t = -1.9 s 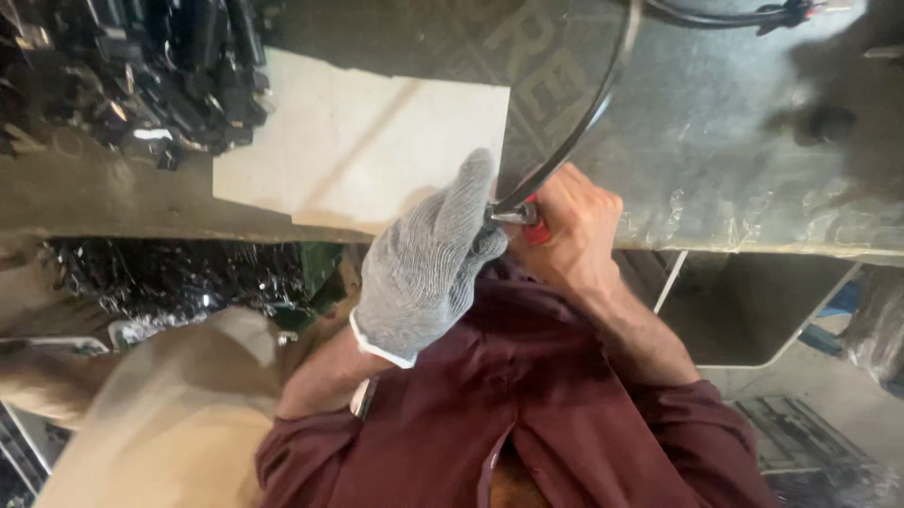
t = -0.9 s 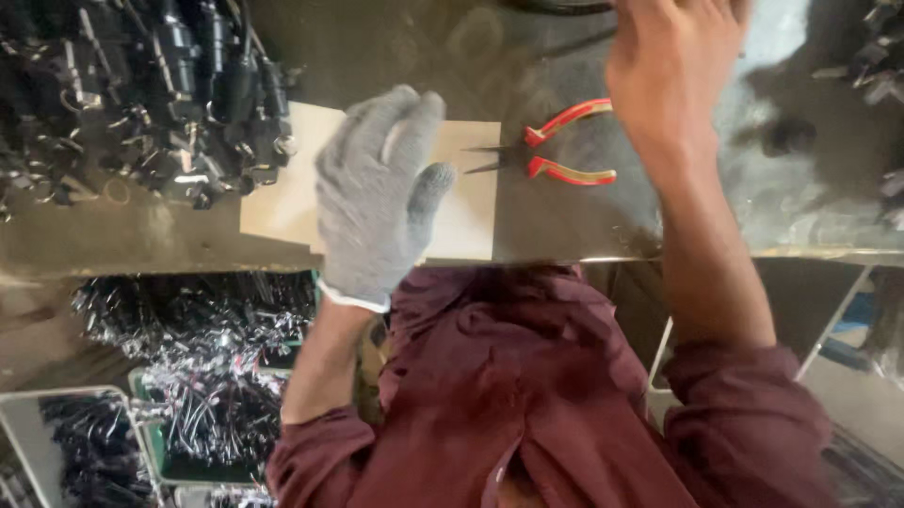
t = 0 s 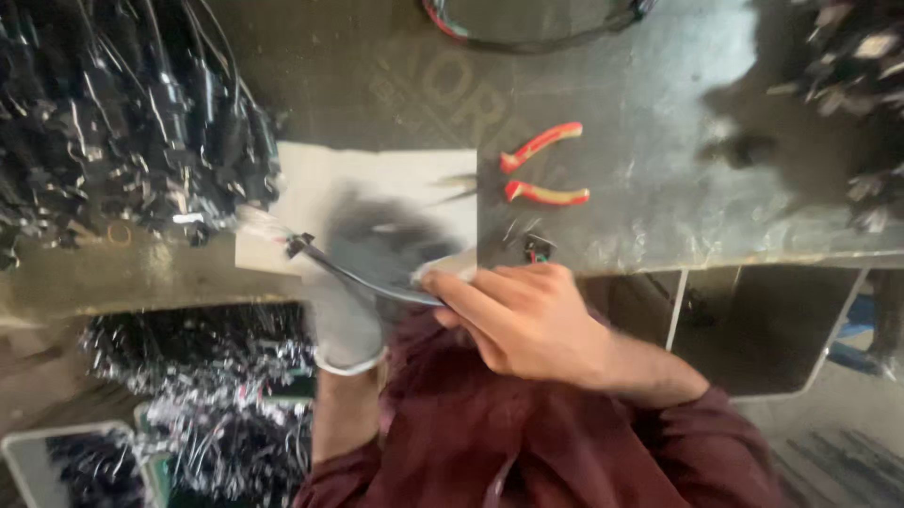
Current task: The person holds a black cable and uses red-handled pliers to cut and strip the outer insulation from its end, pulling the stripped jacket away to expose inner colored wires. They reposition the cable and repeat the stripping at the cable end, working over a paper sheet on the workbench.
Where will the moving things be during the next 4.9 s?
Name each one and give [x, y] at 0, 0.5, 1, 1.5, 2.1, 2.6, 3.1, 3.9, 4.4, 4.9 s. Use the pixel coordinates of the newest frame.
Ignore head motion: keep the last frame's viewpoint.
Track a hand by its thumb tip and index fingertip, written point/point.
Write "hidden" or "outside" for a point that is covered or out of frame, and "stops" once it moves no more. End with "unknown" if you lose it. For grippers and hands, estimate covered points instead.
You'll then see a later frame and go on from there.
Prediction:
red-handled needle-nose pliers: [516, 174] [516, 174] [516, 174] [516, 174] [516, 174] [516, 174] [516, 174] [516, 174] [519, 181] [494, 243]
black cable with key switch: [403, 295] [531, 304] [534, 270] [337, 292] [318, 260] [323, 224] [337, 221] [432, 203] [413, 167] [555, 213]
left hand: [387, 284]/[405, 237] [565, 335]/[571, 310] [502, 257]/[498, 243] [455, 284]/[455, 249] [483, 293]/[455, 253] [474, 272]/[441, 237] [487, 309]/[491, 257] [483, 272]/[492, 265] [415, 240]/[439, 220] [451, 290]/[449, 239]
right hand: [455, 309]/[444, 276] [617, 341]/[567, 342] [695, 210]/[680, 205] [501, 264]/[488, 227] [494, 274]/[477, 246] [487, 270]/[472, 238] [493, 297]/[469, 278] [499, 275]/[474, 247] [513, 211]/[538, 156] [477, 248]/[486, 222]

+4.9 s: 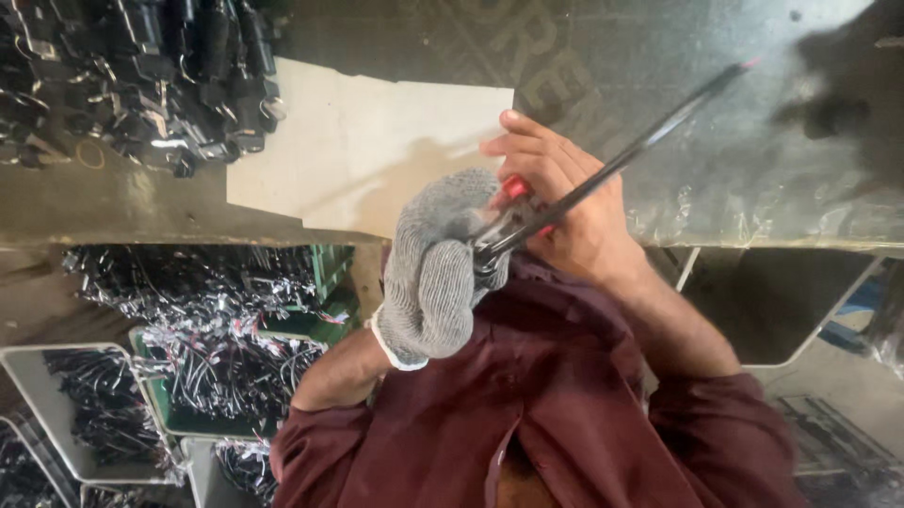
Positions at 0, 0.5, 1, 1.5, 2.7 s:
red-handled needle-nose pliers: [523, 205] [519, 203] [525, 226] [514, 222] [557, 198]
black cable with key switch: [600, 176] [514, 127] [536, 125] [553, 127] [590, 108]
left hand: [470, 257]/[472, 197] [492, 263]/[451, 178] [476, 245]/[451, 200] [488, 267]/[460, 179] [522, 260]/[504, 213]
right hand: [500, 207]/[515, 178] [499, 210]/[514, 179] [505, 216]/[531, 205] [485, 214]/[512, 206] [524, 208]/[567, 149]

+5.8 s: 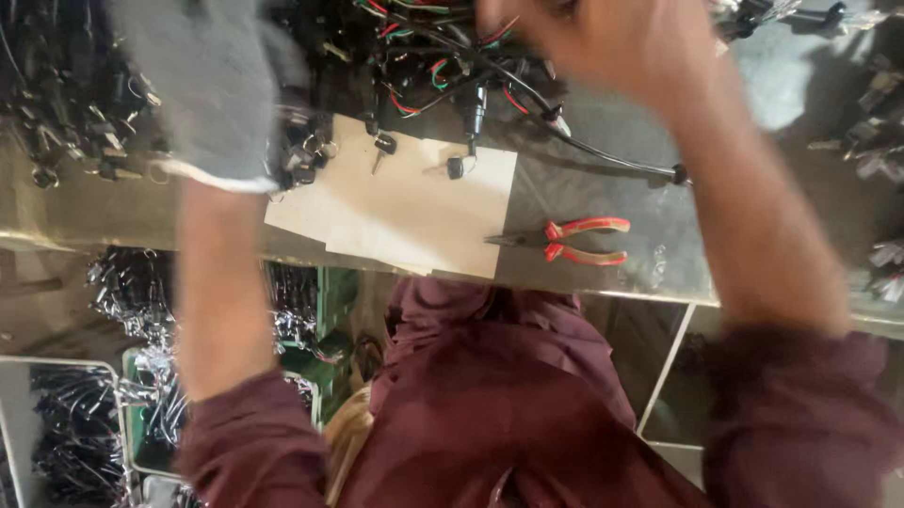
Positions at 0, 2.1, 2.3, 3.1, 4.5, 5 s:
black cable with key switch: hidden [465, 59] [471, 78] [485, 97] [401, 398] [495, 293]
left hand: outside [483, 122]/[495, 109] [474, 150]/[472, 118] [456, 227]/[452, 200] [495, 294]/[528, 277] [508, 346]/[511, 316]

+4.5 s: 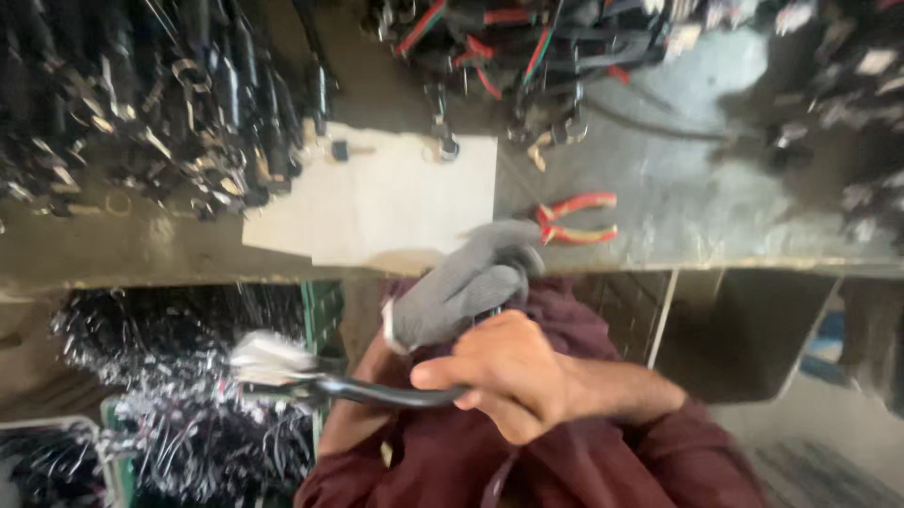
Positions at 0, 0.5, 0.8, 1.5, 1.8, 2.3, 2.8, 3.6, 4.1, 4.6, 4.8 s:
red-handled needle-nose pliers: [549, 223] [549, 223] [549, 223] [549, 223] [549, 223] [549, 223] [549, 223] [549, 223] [552, 225] [513, 245] [515, 245]
black cable with key switch: [417, 398] [498, 278] [594, 326] [482, 206] [390, 252] [370, 202] [376, 252] [422, 158] [441, 149] [564, 183] [561, 179]
left hand: [498, 279]/[527, 259] [518, 330]/[517, 299] [591, 378]/[577, 301] [480, 254]/[495, 248] [497, 263]/[480, 236] [505, 268]/[485, 227] [499, 286]/[485, 244] [492, 248]/[499, 233] [439, 237]/[455, 205] [461, 281]/[464, 238] [463, 279]/[461, 221]
right hand: [473, 379]/[447, 354] [496, 324]/[503, 295] [815, 276]/[711, 356] [537, 236]/[518, 198] [509, 263]/[494, 227] [515, 267]/[500, 224] [497, 276]/[477, 255] [508, 260]/[498, 231] [536, 249]/[564, 201] [483, 250]/[516, 234] [482, 252]/[521, 232]

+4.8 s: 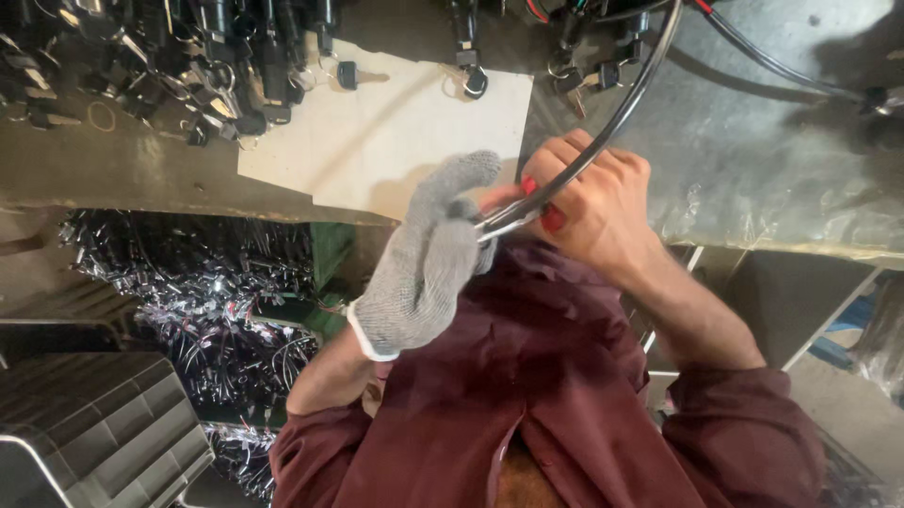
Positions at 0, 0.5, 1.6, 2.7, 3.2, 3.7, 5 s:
red-handled needle-nose pliers: [537, 205] [531, 208] hidden [549, 140] [548, 140] [554, 135] [554, 135]
black cable with key switch: [605, 134] [585, 115] [641, 176] hidden hidden hidden hidden
black cable with key switch: hidden hidden hidden hidden hidden outside [604, 256]
stack of black ignition switches with keys: [162, 63] [162, 63] [162, 63] [33, 59] [23, 37] [6, 1] [6, 1]
left hand: [474, 241]/[479, 173] [507, 245]/[468, 164] [514, 277]/[514, 187] outside unknown
right hand: [499, 208]/[546, 189] [502, 204]/[528, 183] [499, 208]/[517, 186] [515, 160]/[554, 105] [512, 156]/[550, 103] [537, 135]/[588, 91] [679, 226]/[669, 194]

